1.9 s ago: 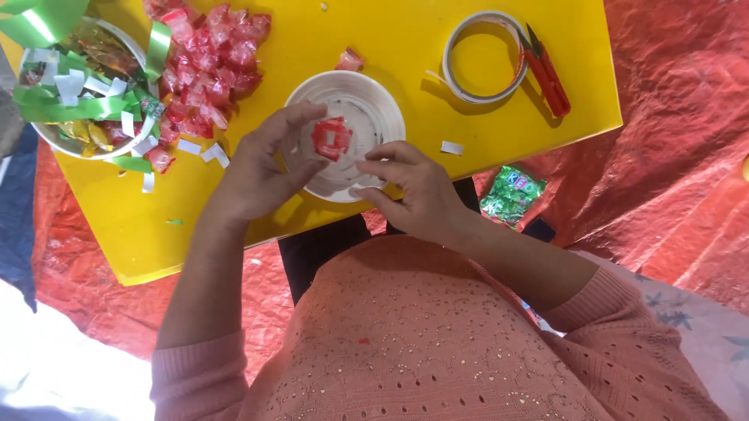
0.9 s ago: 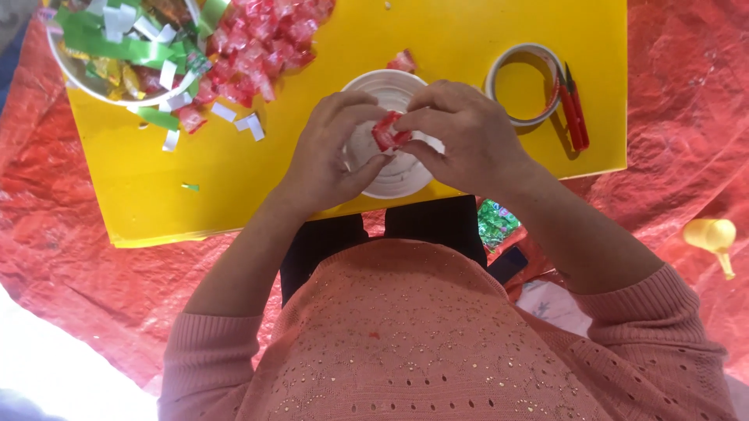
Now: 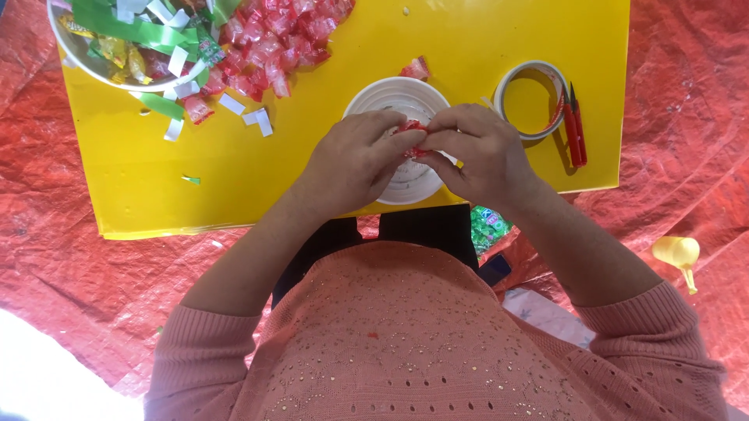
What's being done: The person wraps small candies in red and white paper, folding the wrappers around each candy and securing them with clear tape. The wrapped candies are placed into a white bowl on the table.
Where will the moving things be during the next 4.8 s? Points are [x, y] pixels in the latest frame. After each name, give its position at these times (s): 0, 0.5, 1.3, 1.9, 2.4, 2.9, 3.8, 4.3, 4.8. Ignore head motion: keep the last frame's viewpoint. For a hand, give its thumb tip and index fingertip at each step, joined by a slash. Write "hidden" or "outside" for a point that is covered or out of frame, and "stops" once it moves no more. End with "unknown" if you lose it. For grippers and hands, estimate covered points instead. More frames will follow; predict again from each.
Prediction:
left hand: [406, 154]/[419, 136] [399, 152]/[406, 142] [399, 150]/[410, 139] [407, 163]/[412, 127] [403, 156]/[412, 121] [413, 162]/[420, 122] [415, 170]/[421, 128] stops
right hand: [417, 150]/[419, 144] [419, 148]/[416, 141] [416, 150]/[418, 141] [420, 154]/[419, 136] [418, 152]/[419, 140] [440, 141]/[432, 133] [422, 155]/[424, 147] [427, 169]/[427, 173] [422, 151]/[425, 144]

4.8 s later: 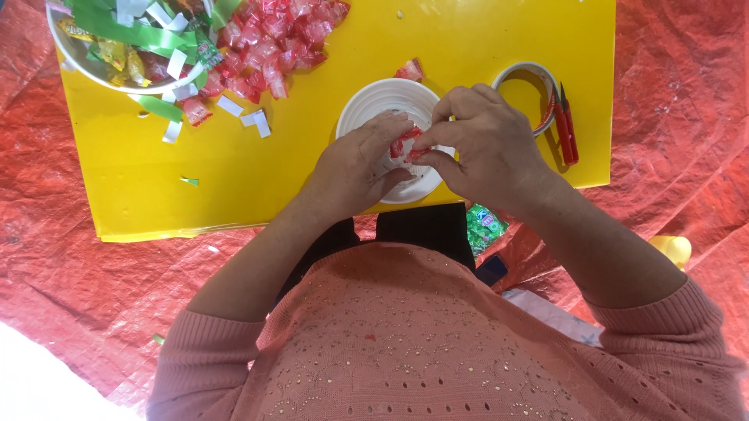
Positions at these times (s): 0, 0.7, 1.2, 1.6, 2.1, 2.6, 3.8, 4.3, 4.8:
right hand: [418, 149]/[420, 142] [417, 149]/[417, 142] [411, 149]/[417, 142] [410, 153]/[415, 142] [430, 152]/[427, 128] [448, 132]/[434, 137] [431, 155]/[420, 149] [432, 152]/[421, 146] [448, 141]/[440, 137]

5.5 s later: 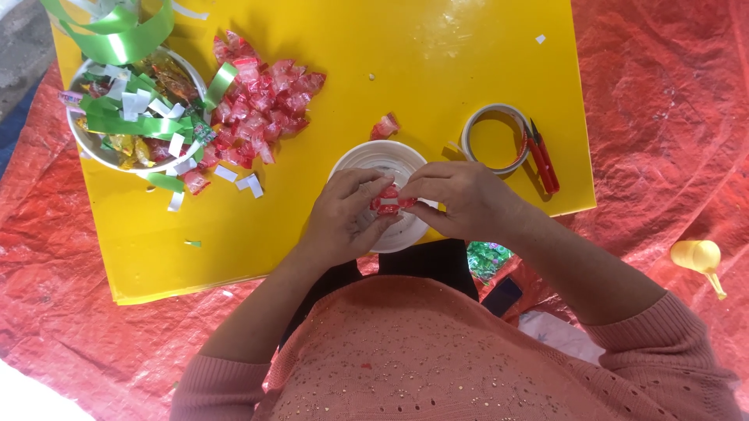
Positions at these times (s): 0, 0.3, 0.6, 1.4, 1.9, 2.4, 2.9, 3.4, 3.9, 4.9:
left hand: [396, 216]/[395, 181] [396, 215]/[395, 180] [396, 216]/[395, 180] [397, 208]/[398, 181] [394, 214]/[390, 201] [396, 215]/[391, 201] stops
right hand: [407, 207]/[398, 196] [410, 208]/[401, 196] [404, 207]/[395, 193] [410, 206]/[397, 188] [398, 191]/[399, 193] [401, 188]/[402, 198] [407, 190]/[409, 199] stops

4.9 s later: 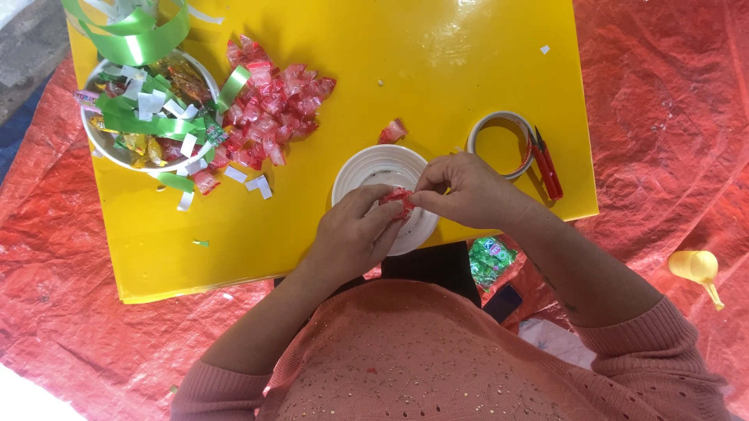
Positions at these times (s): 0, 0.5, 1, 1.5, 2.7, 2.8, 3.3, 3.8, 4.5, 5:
left hand: [403, 220]/[405, 204] [405, 220]/[403, 204] [406, 219]/[404, 202] [406, 220]/[404, 202] [403, 223]/[401, 195] [399, 223]/[398, 194] [407, 219]/[406, 198] [413, 218]/[406, 200] [417, 212]/[420, 190] [412, 212]/[415, 193]

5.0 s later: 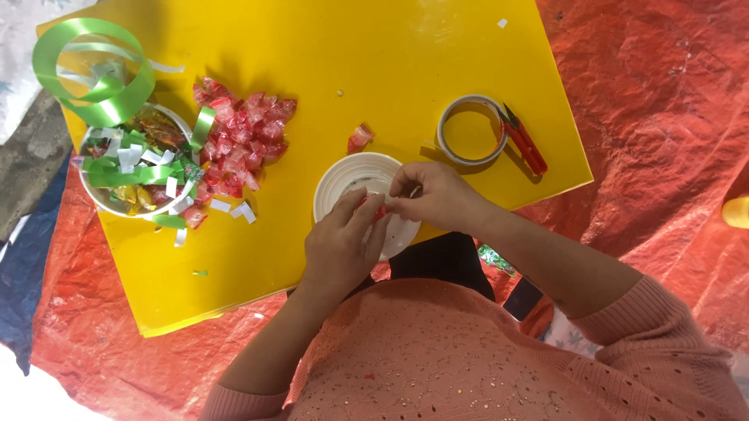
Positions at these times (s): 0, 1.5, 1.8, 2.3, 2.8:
left hand: [384, 214]/[382, 196] [386, 218]/[382, 199] [391, 227]/[371, 192] [362, 225]/[361, 198] [359, 221]/[362, 202]
right hand: [387, 206]/[391, 197] [381, 209]/[386, 201] [395, 208]/[391, 193] [384, 222]/[375, 192] [384, 220]/[373, 195]

